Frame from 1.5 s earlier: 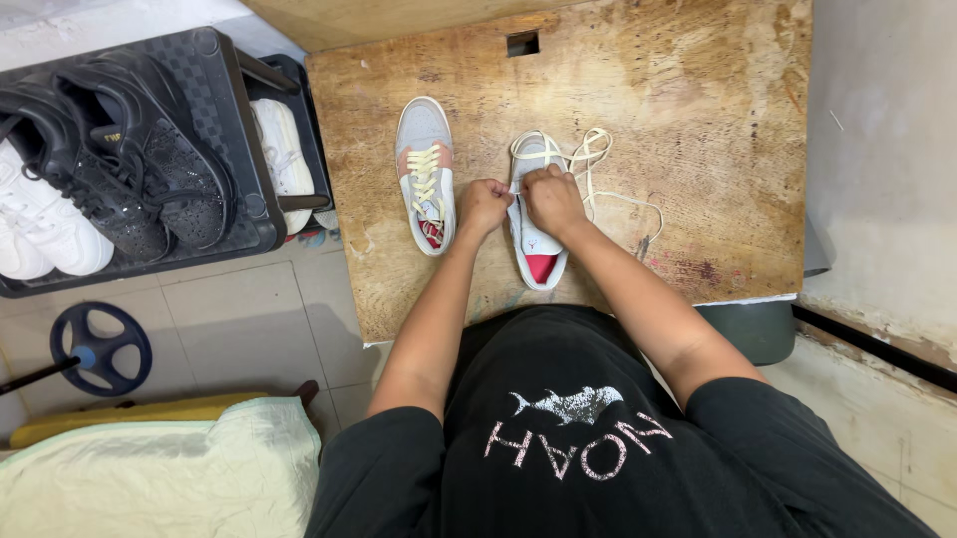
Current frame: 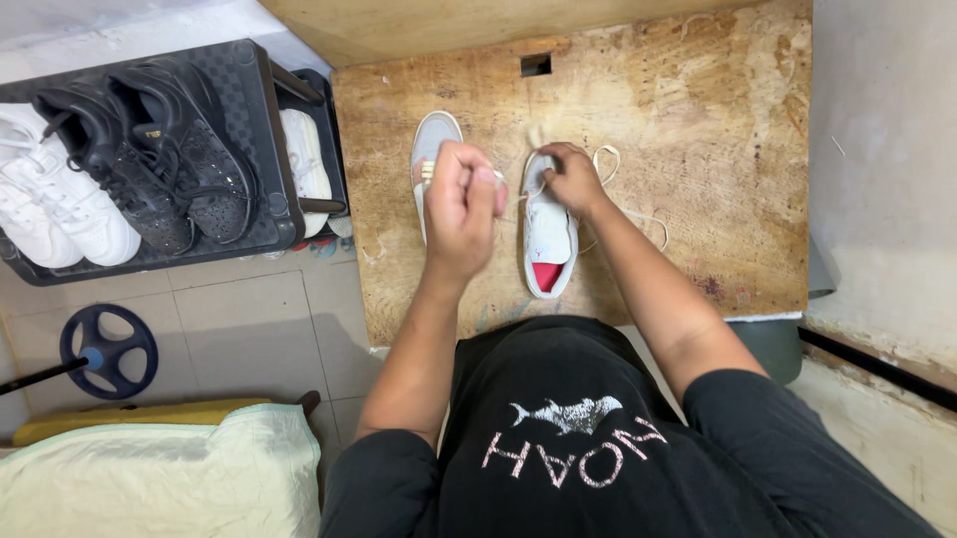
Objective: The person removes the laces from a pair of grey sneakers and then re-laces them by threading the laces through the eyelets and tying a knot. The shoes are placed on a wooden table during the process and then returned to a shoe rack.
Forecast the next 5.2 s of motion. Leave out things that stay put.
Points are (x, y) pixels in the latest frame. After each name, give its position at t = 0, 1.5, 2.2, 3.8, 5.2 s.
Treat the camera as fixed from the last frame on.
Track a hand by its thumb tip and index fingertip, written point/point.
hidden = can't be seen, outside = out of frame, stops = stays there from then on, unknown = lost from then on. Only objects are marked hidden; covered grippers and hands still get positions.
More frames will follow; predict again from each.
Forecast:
grey sneaker with red insole: (549, 227) (544, 241) (513, 257) stops
cream shoelace: (586, 176) (603, 190) (569, 195) (486, 208) (458, 232)
left hand: (487, 158)/(490, 168) (519, 199)/(520, 190) (469, 155)/(471, 132) unknown
right hand: (547, 171)/(542, 151) (535, 227)/(555, 189) (643, 237)/(642, 208) unknown

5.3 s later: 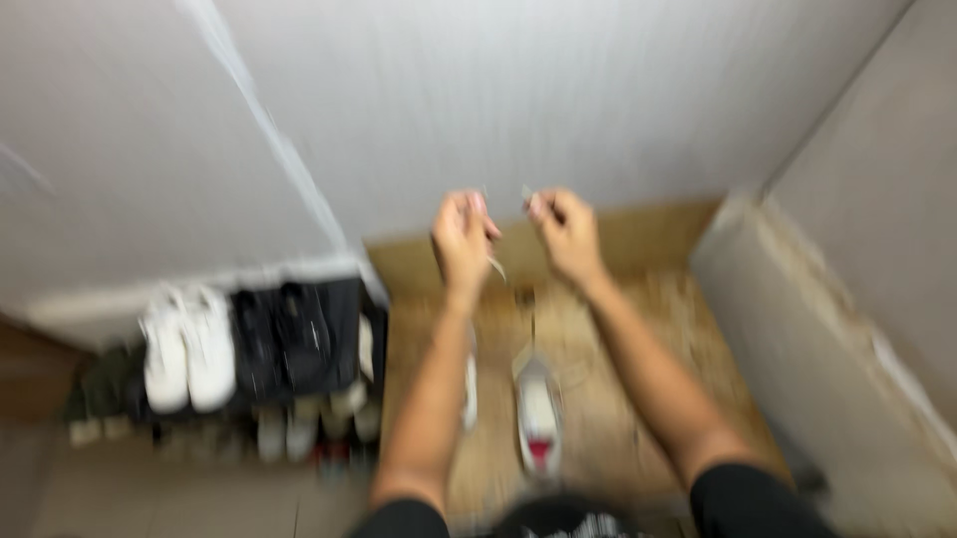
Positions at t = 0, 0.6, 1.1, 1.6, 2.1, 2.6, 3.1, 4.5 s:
grey sneaker with red insole: (537, 417) (559, 385) (561, 372) (565, 384) (565, 384) (565, 384) (565, 384) (583, 397)
cream shoelace: (516, 306) (586, 356) (584, 352) (574, 352) (562, 322) (552, 328) (578, 358) (614, 352)
left hand: (477, 204)/(484, 209) (543, 358)/(537, 362) (533, 355)/(534, 360) (523, 336)/(526, 327) (527, 225)/(533, 224) (524, 157)/(527, 159) (548, 243)/(546, 243) (588, 376)/(591, 377)
right hand: (534, 206)/(531, 211) (551, 361)/(555, 354) (545, 370)/(543, 356) (562, 327)/(560, 335) (555, 217)/(542, 219) (541, 155)/(527, 149) (562, 231)/(560, 240) (600, 390)/(599, 378)

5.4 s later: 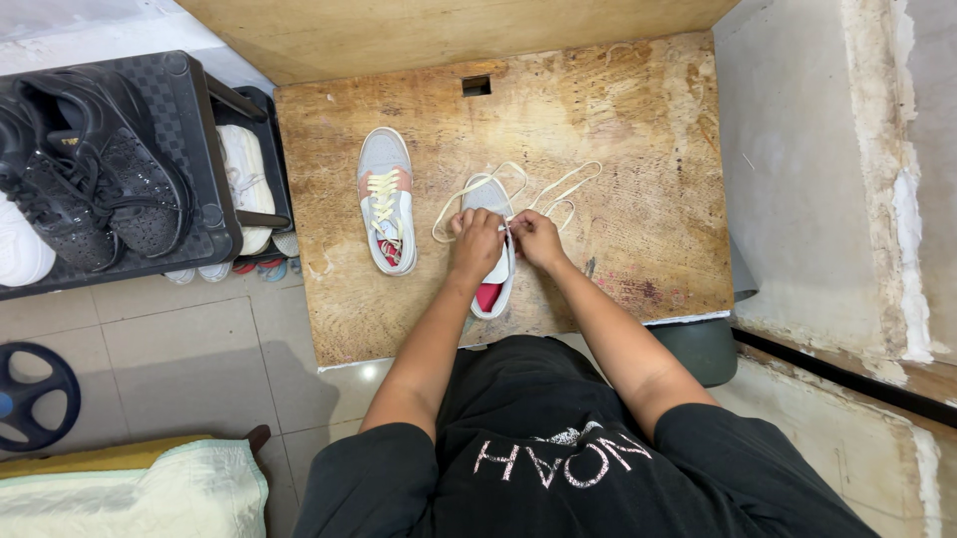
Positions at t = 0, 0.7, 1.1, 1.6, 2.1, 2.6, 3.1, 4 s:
cream shoelace: (526, 194) (523, 191) (526, 198) (537, 200) (555, 222) (556, 223) (556, 216) (550, 213)
left hand: (505, 233)/(500, 219) (470, 235)/(455, 209) (470, 231)/(460, 226) (469, 231)/(461, 229) (459, 231)/(454, 231) (481, 238)/(481, 228) (485, 230)/(481, 230) (476, 236)/(453, 205)
right hand: (517, 225)/(511, 225) (526, 229)/(529, 231) (506, 229)/(510, 230) (529, 235)/(530, 225) (601, 237)/(614, 236) (510, 235)/(511, 225) (509, 225)/(511, 234) (524, 226)/(513, 232)

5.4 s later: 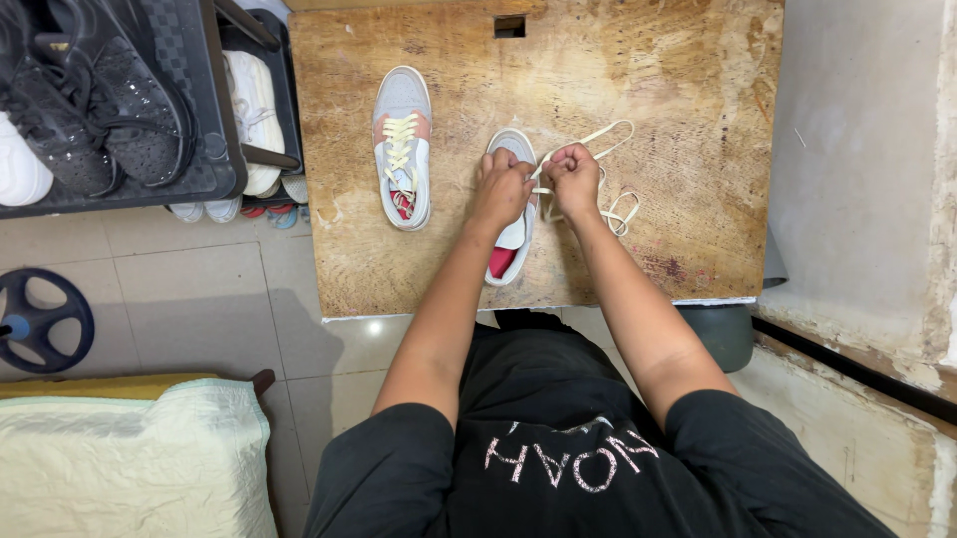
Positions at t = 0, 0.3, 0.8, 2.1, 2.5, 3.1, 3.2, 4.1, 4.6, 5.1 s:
grey sneaker with red insole: (510, 209) (508, 213) (517, 229) (529, 238) (529, 238) (529, 238) (502, 221) (491, 213) (491, 206) (497, 205)
cream shoelace: (583, 167) (582, 178) (604, 136) (566, 202) (568, 207) (557, 212) (552, 208) (577, 216) stops
left hand: (532, 186)/(532, 174) (539, 168)/(542, 167) (598, 123)/(601, 137) (548, 140)/(552, 159) (553, 157)/(557, 175) (494, 175)/(483, 175) (500, 198)/(484, 180) (496, 210)/(492, 198) stops
right hand: (545, 162)/(553, 160) (543, 183)/(535, 177) (540, 179)/(544, 157) (567, 158)/(546, 126) (573, 172)/(561, 150) (574, 170)/(566, 169) (561, 184)/(555, 185) (506, 192)/(507, 195) (498, 192)/(496, 195) (504, 188)/(497, 192)

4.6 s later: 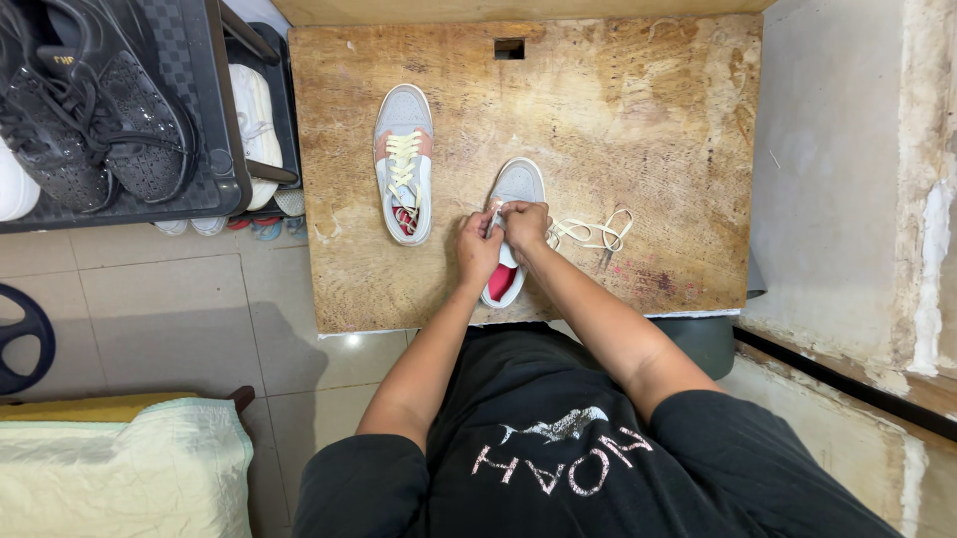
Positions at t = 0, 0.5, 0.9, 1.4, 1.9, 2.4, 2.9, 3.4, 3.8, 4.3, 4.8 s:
grey sneaker with red insole: (511, 233) (512, 230) (514, 235) (512, 245) (493, 235) (492, 228) stops
cream shoelace: (580, 230) (581, 229) (582, 236) (547, 234) (515, 208) (502, 201) stops
left hand: (498, 226)/(494, 214) (501, 222)/(497, 216) (499, 212)/(497, 207) (434, 148)/(427, 148) (476, 201)/(463, 207) (465, 189)/(451, 190) (469, 201)/(463, 173) (447, 215)/(451, 209) (442, 211)/(445, 202) (478, 205)/(475, 201) (474, 209)/(474, 205)
right hand: (501, 211)/(498, 214) (506, 207)/(498, 211) (506, 217)/(508, 214) (499, 234)/(520, 209) (493, 231)/(527, 212) (492, 226)/(543, 214) (523, 226)/(548, 204) (568, 227)/(565, 227) (552, 216)/(549, 202) (497, 213)/(496, 205) (488, 205)/(490, 203)

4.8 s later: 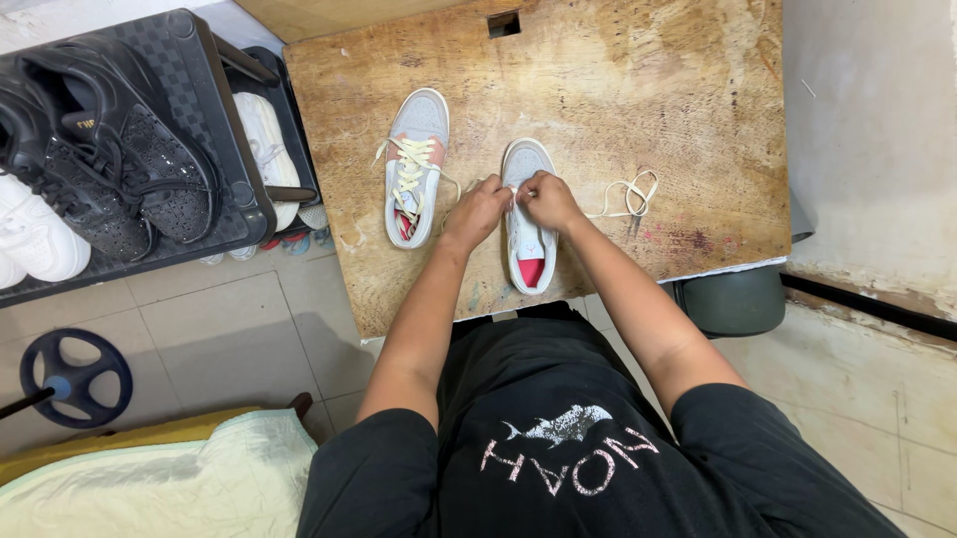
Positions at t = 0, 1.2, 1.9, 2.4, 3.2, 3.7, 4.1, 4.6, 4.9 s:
grey sneaker with red insole: (529, 218) (529, 249) (506, 270) (518, 254) (518, 254) (505, 231) (501, 230) (507, 227) (515, 226)
cream shoelace: (526, 196) (583, 274) (578, 316) (523, 241) (527, 222) (514, 194) (513, 191) (517, 190) (547, 202)
left hand: (506, 202)/(505, 199) (533, 260)/(524, 273) (538, 300)/(537, 300) (478, 242)/(471, 258) (497, 201)/(504, 196) (508, 215)/(505, 216) (514, 211)/(509, 210) (521, 214)/(520, 210) (509, 216)/(514, 199)
right hand: (519, 197)/(520, 195) (527, 292)/(531, 293) (488, 304)/(510, 264) (596, 197)/(577, 204) (547, 267)/(552, 264) (527, 224)/(529, 213) (526, 222)/(521, 214) (527, 210)/(528, 211) (616, 196)/(623, 192)

